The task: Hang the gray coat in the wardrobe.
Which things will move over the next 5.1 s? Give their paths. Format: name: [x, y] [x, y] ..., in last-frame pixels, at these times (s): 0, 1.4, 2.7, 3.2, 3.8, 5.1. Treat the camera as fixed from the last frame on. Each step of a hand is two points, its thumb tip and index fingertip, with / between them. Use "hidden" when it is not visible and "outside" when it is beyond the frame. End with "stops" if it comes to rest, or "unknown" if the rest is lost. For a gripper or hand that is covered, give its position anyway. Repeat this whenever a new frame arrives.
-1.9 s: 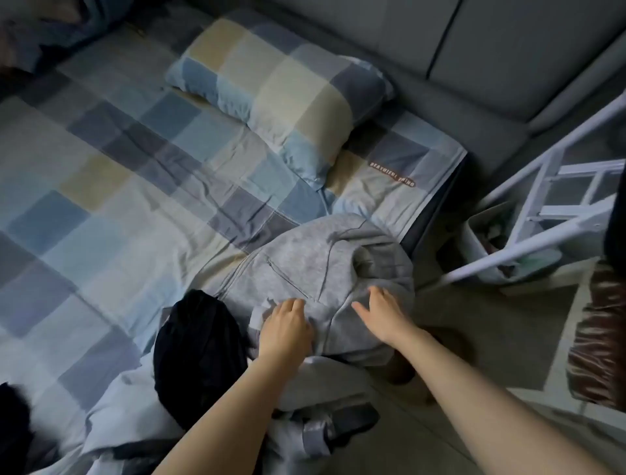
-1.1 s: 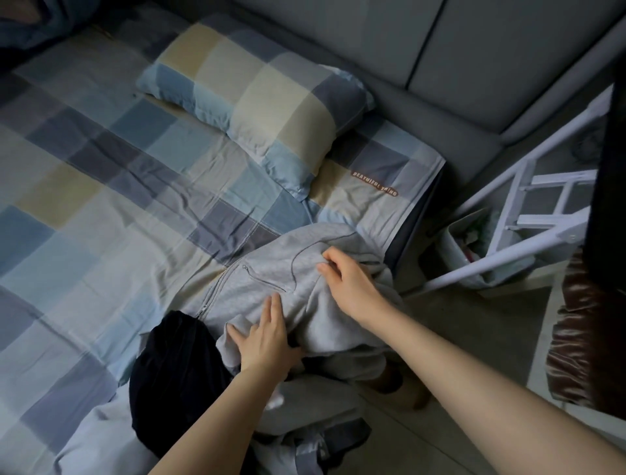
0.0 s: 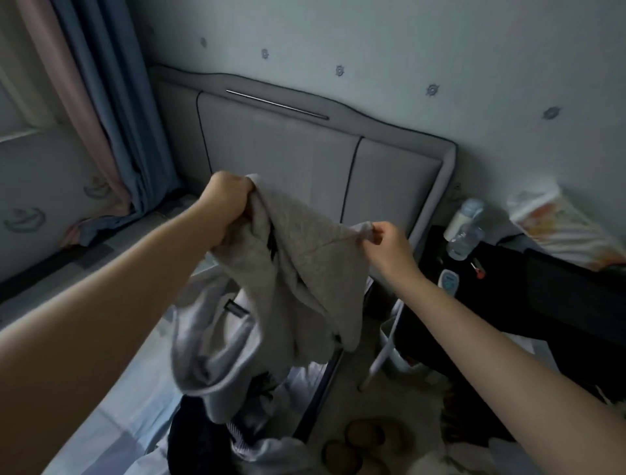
gray zip-up coat: [274, 289] [406, 385] hidden hidden hidden hidden
left hand: [248, 181]/[254, 199] [330, 259]/[328, 280] unknown
right hand: [359, 232]/[364, 229] [468, 201]/[478, 202] unknown

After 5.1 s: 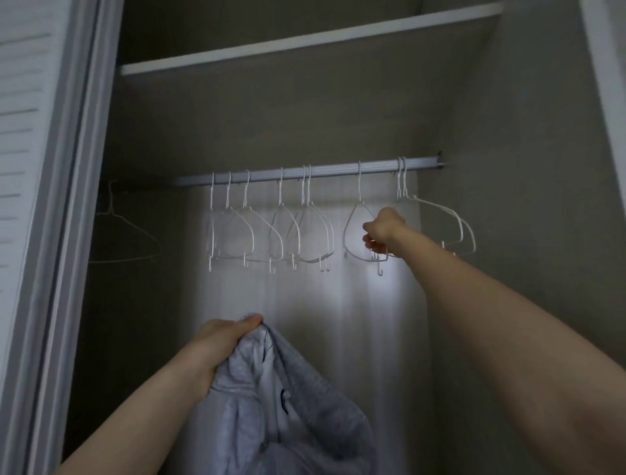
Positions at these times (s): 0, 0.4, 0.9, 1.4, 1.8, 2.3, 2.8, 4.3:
gray zip-up coat: [289, 411] [279, 413] [250, 459] outside outside outside outside outside
white wire hanger: [364, 231] [370, 224] [365, 331] [388, 471] outside outside outside [247, 373]
left hand: [262, 317]/[261, 337] [253, 323]/[253, 343] [234, 339]/[232, 362] [226, 422]/[211, 432] [208, 472]/outside [181, 459]/[166, 474] [241, 458]/[237, 466] [174, 370]/[153, 401]
right hand: [372, 230]/[372, 234] [382, 211]/[374, 215] [357, 274]/[360, 272] [349, 386]/[342, 393] [352, 465]/outside [311, 459]/outside outside outside

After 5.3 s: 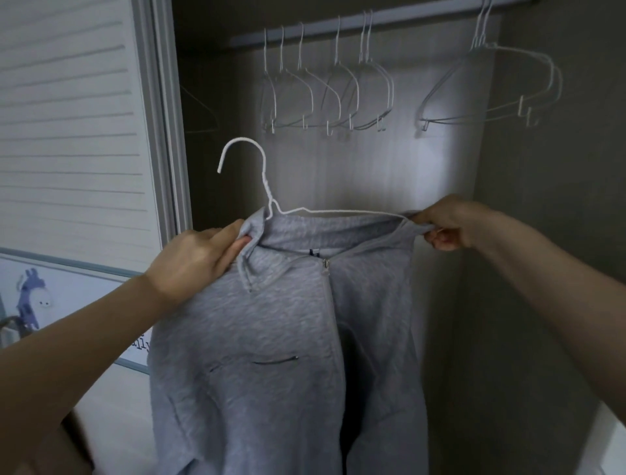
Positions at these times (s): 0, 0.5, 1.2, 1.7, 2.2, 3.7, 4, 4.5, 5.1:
gray zip-up coat: [293, 348] [297, 357] [318, 354] [327, 344] [312, 310] [239, 181] [238, 167] [230, 160] [239, 187]
white wire hanger: [284, 223] [329, 221] [322, 202] [355, 209] [311, 195] [231, 43] [247, 32] [243, 46] [239, 62]
left hand: [248, 240]/[249, 219] [334, 232]/[317, 246] [324, 207]/[306, 237] [283, 195]/[266, 234] [280, 193]/[264, 232] [255, 198]/[236, 154] [232, 163]/[235, 158] [227, 166]/[233, 172] [232, 181]/[237, 191]
right hand: [405, 226]/[420, 227] [342, 227]/[357, 239] [345, 212]/[351, 237] [361, 199]/[366, 217] [333, 203]/[337, 227] [242, 41]/[242, 69] [249, 45]/[254, 50] unknown

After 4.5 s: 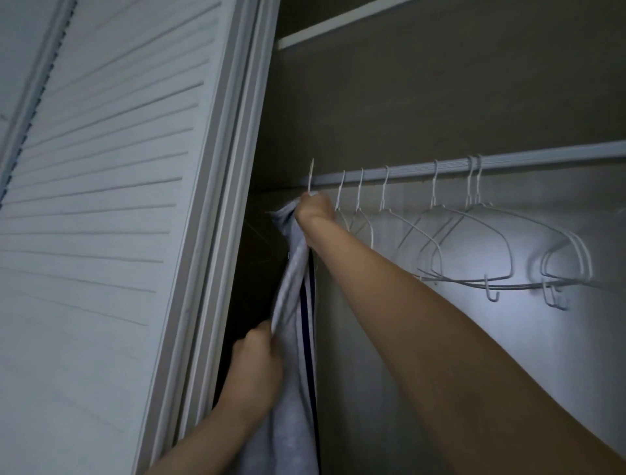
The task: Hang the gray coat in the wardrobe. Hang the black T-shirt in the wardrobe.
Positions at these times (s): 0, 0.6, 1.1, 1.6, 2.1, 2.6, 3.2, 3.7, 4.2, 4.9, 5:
gray zip-up coat: [291, 333] [296, 373] outside hidden hidden hidden hidden hidden hidden hidden hidden
white wire hanger: [329, 186] [320, 201] [328, 198] stops
left hand: [282, 334]/[289, 344] [286, 360]/[290, 377] outside/[259, 461] unknown

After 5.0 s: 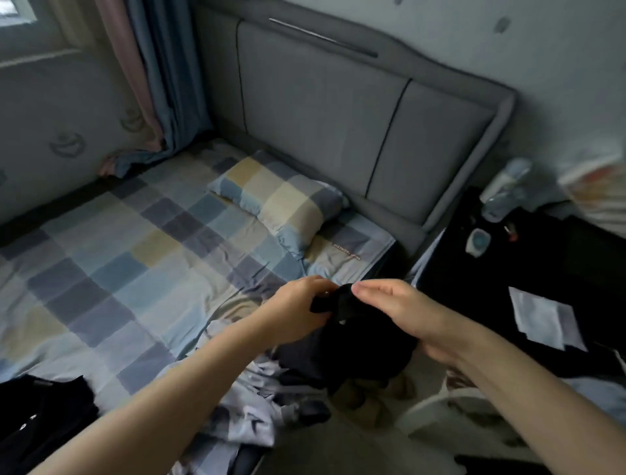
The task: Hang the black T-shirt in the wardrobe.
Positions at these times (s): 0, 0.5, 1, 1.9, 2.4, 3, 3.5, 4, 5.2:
black T-shirt: [347, 343] outside hidden hidden hidden hidden hidden hidden hidden
left hand: [330, 310]/[341, 295] [507, 233]/[549, 243] unknown
right hand: [349, 290]/[337, 306] outside unknown

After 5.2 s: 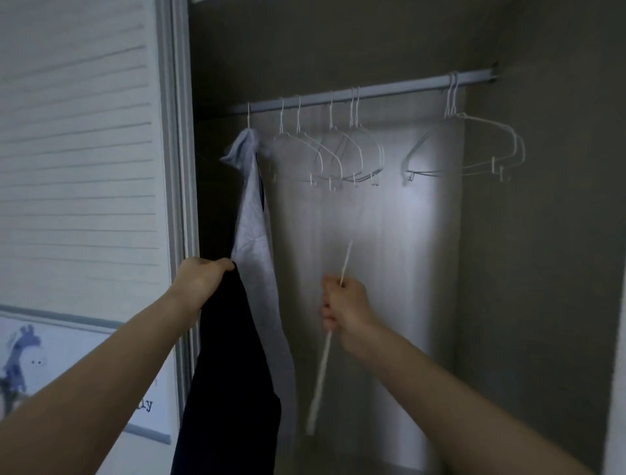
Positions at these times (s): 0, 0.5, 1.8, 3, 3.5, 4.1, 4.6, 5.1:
black T-shirt: [230, 382] [227, 412] [319, 426] [259, 390] [270, 413] [302, 416] [302, 412] [310, 384]
white wire hanger: [331, 328] [389, 358] [364, 346] [272, 240] [261, 296] [280, 273] [308, 276] [300, 260]
left hand: [231, 266]/[229, 280] [240, 284]/[227, 309] [329, 282]/[333, 291] [232, 227]/[240, 241] [233, 278]/[232, 280] [234, 278]/[233, 290] [246, 276]/[250, 281] [193, 269]/[201, 277]
right hand: [323, 279]/[322, 285] [379, 294]/[369, 321] [346, 289]/[352, 320] [339, 381]/[344, 381] [361, 305]/[369, 313] [363, 286]/[375, 298] [352, 276]/[391, 291] [387, 283]/[386, 304]

